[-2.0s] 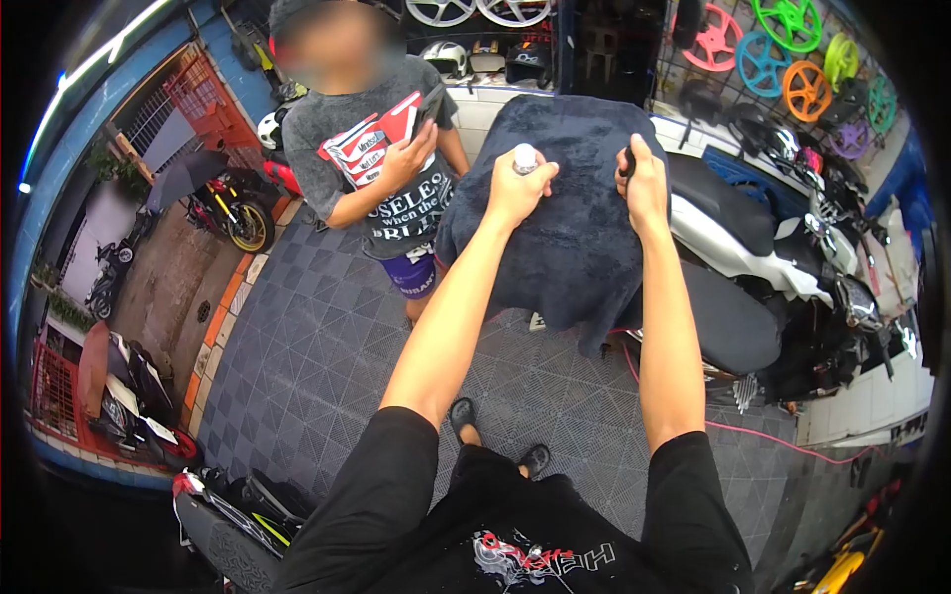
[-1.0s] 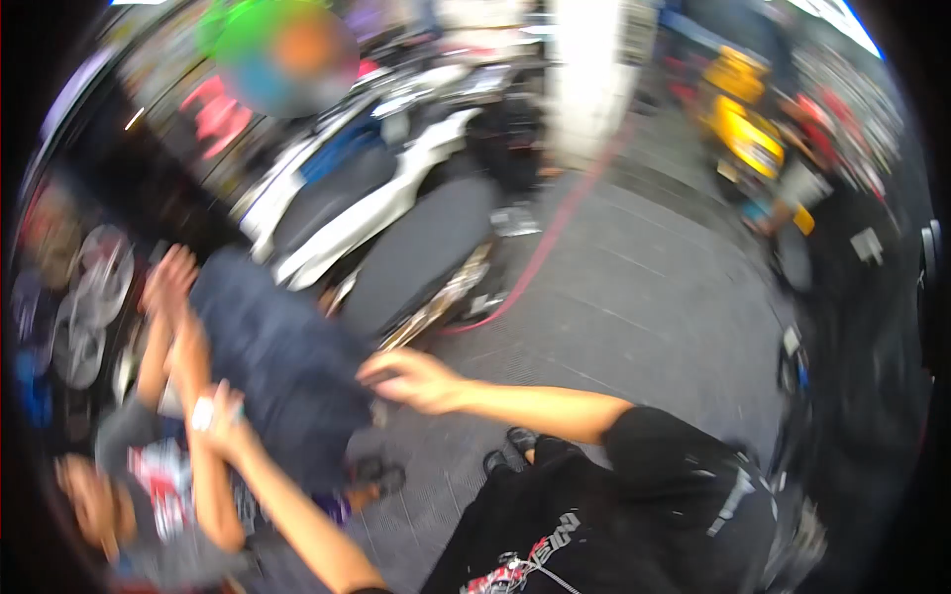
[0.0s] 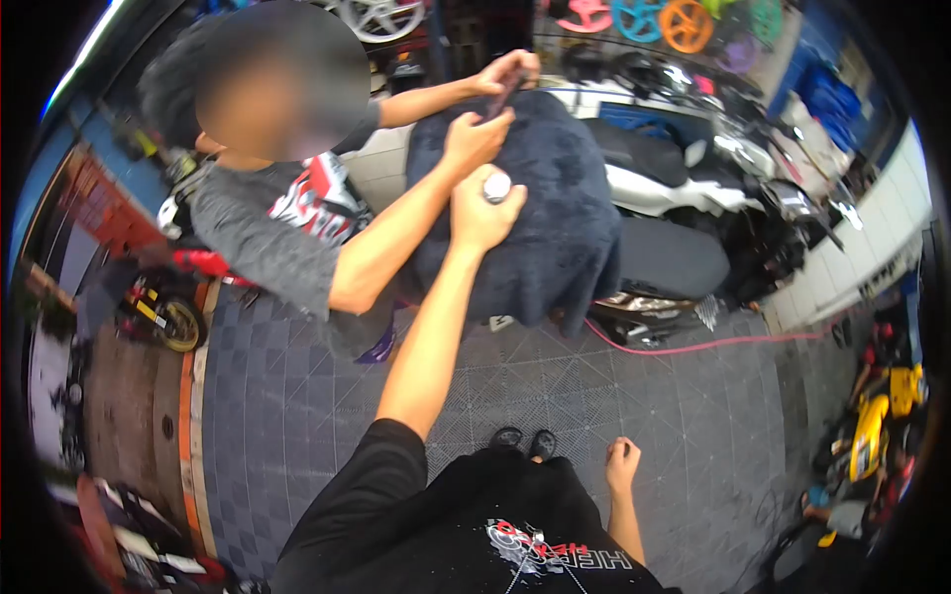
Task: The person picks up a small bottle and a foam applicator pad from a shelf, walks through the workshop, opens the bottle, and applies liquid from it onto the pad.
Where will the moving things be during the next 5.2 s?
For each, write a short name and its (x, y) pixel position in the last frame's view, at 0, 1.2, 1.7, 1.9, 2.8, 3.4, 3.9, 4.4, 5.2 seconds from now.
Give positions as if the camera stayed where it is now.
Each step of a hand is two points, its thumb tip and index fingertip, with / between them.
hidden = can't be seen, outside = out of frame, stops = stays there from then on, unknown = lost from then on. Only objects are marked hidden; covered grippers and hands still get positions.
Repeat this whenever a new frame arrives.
small bottle with white cap: (496, 187) hidden hidden hidden hidden hidden (875, 309) (885, 314) (897, 320)
round black foam applicator pad: hidden (693, 524) (721, 514) (795, 477) (893, 408) (920, 351) hidden (902, 336) (899, 355)
left hand: (519, 189)/(504, 195) (581, 232)/(565, 231) (667, 440)/(658, 436) (660, 452)/(651, 451) (819, 385)/(813, 383) (830, 348)/(826, 350) (876, 313)/(874, 313) (869, 328)/(866, 327) (897, 325)/(896, 323)
right hand: (617, 438)/(609, 451) (695, 518)/(685, 523) (722, 509)/(717, 507) (794, 478)/(788, 475) (895, 405)/(894, 402) unknown

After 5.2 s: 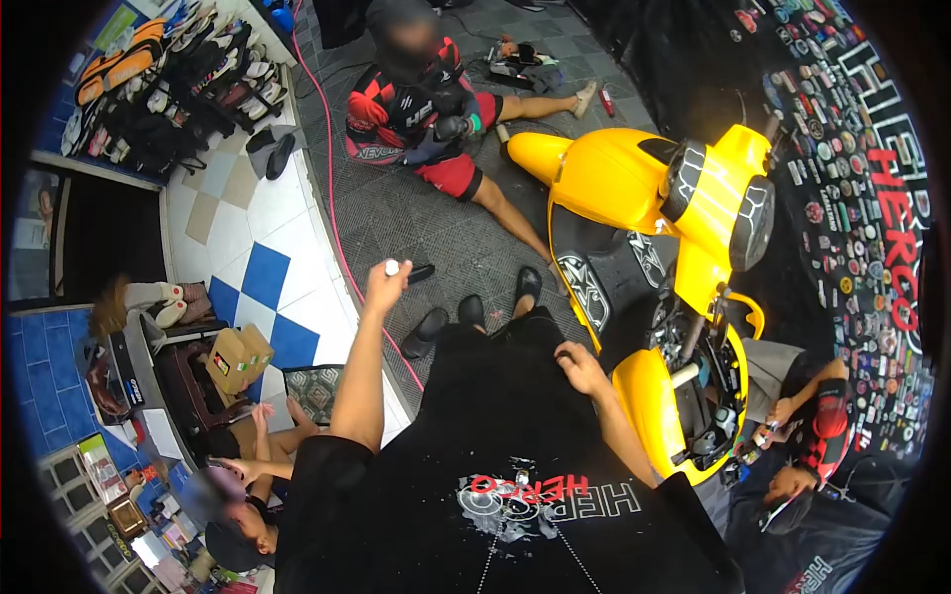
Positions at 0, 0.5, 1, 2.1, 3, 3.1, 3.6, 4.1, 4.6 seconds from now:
small bottle with white cap: (391, 269) (406, 387) (407, 322) (409, 337) (411, 344) (412, 345) (418, 344) stops
round black foam applicator pad: (565, 356) hidden hidden hidden (581, 348) (589, 364) hidden hidden hidden
left hand: (410, 264)/(405, 280) (417, 380)/(416, 390) (423, 318)/(418, 330) (424, 335)/(419, 346) (425, 341)/(420, 351) (426, 342)/(420, 352) (430, 342)/(425, 351) stops
right hand: (562, 359)/(560, 352) (569, 329)/(569, 329) (572, 330)/(567, 336) (569, 344)/(565, 342) (569, 361)/(565, 347) (573, 372)/(568, 366) (570, 376)/(561, 369) (586, 359)/(580, 351) (573, 358)/(574, 351)

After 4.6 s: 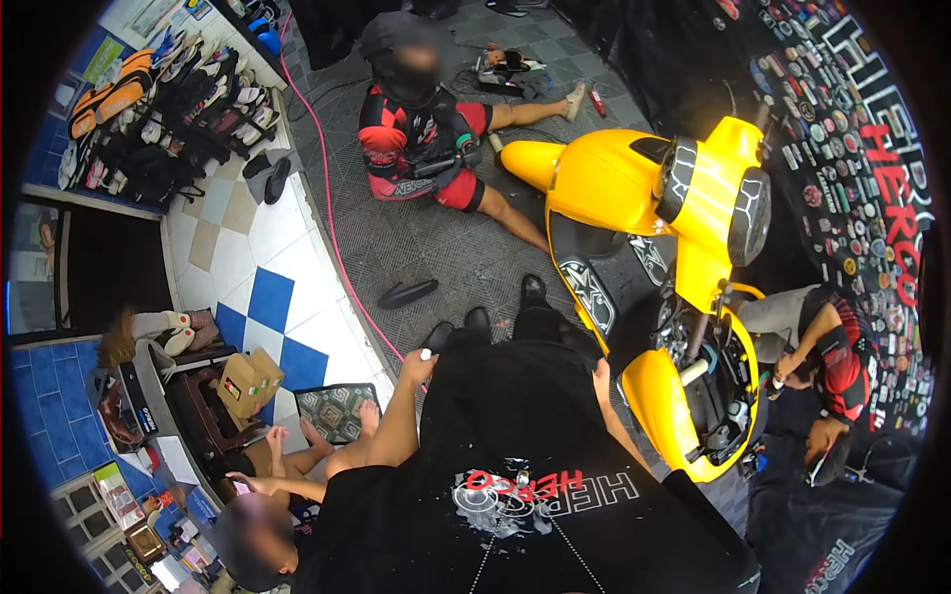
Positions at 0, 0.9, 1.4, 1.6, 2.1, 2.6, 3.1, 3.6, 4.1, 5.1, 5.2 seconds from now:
small bottle with white cap: (425, 356) (428, 353) (427, 360) (429, 358) (454, 354) (656, 487) (502, 432) hidden hidden (419, 369) (417, 368)
round black foam applicator pad: hidden (599, 390) (600, 397) (608, 379) hidden hidden hidden hidden (607, 414) (588, 349) (586, 354)
left hand: (438, 355)/(433, 362) (442, 353)/(436, 360) (441, 358)/(433, 365) (444, 355)/(438, 367) (466, 368)/(448, 364) (655, 503)/(647, 489) (514, 435)/(500, 439) (490, 397)/(480, 400) (430, 366)/(429, 381) (438, 369)/(431, 375) (436, 371)/(428, 376)
right hand: (580, 365)/(581, 357) (594, 383)/(589, 370) (594, 388)/(597, 374) (600, 387)/(607, 370) (631, 453)/(623, 446) (574, 552)/(570, 547) (620, 518)/(624, 508) (580, 504)/(581, 495) (600, 421)/(600, 407) (581, 357)/(576, 344) (580, 364)/(575, 350)

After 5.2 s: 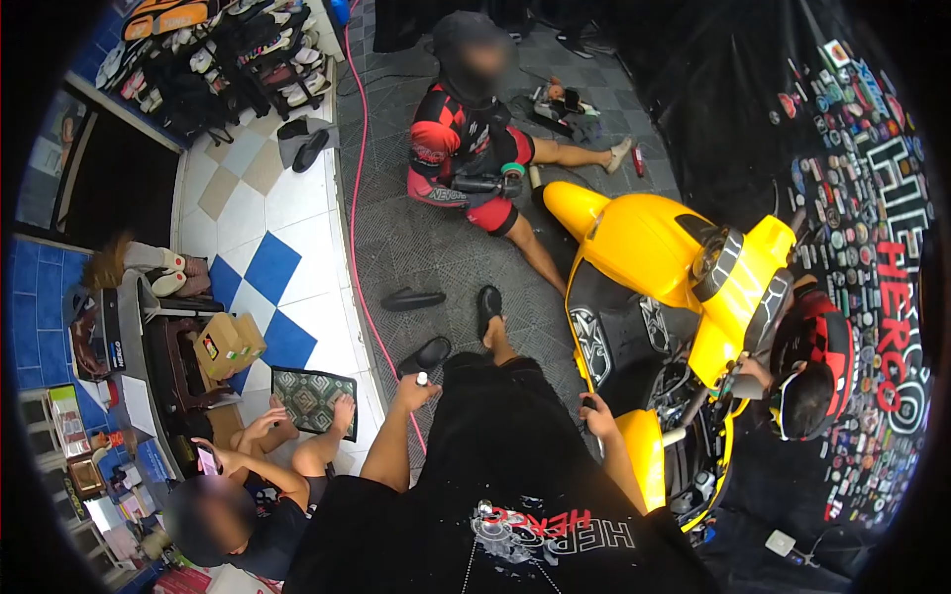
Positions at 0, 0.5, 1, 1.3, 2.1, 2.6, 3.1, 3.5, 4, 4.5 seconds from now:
small bottle with white cap: (422, 380) (460, 351) (454, 355) (450, 348) (480, 332) (483, 325) (471, 328) (473, 324) (487, 329) (484, 338)
round black foam applicator pad: (588, 402) (582, 395) (465, 336) (460, 332) (496, 318) (500, 306) (489, 306) (494, 304) (509, 309) (507, 323)
left hand: (441, 388)/(431, 390) (473, 366)/(462, 361) (472, 364)/(467, 355) (472, 355)/(465, 345) (496, 344)/(493, 332) (495, 330)/(490, 317) (489, 341)/(487, 328) (490, 338)/(490, 328) (500, 336)/(497, 323) (505, 356)/(498, 354)
right hand: (581, 411)/(579, 397) (567, 391)/(566, 393) (447, 336)/(459, 327) (442, 326)/(454, 328) (480, 310)/(483, 307) (488, 300)/(498, 310) (472, 300)/(479, 307) (480, 295)/(487, 306) (494, 302)/(500, 312) (491, 316)/(497, 319)

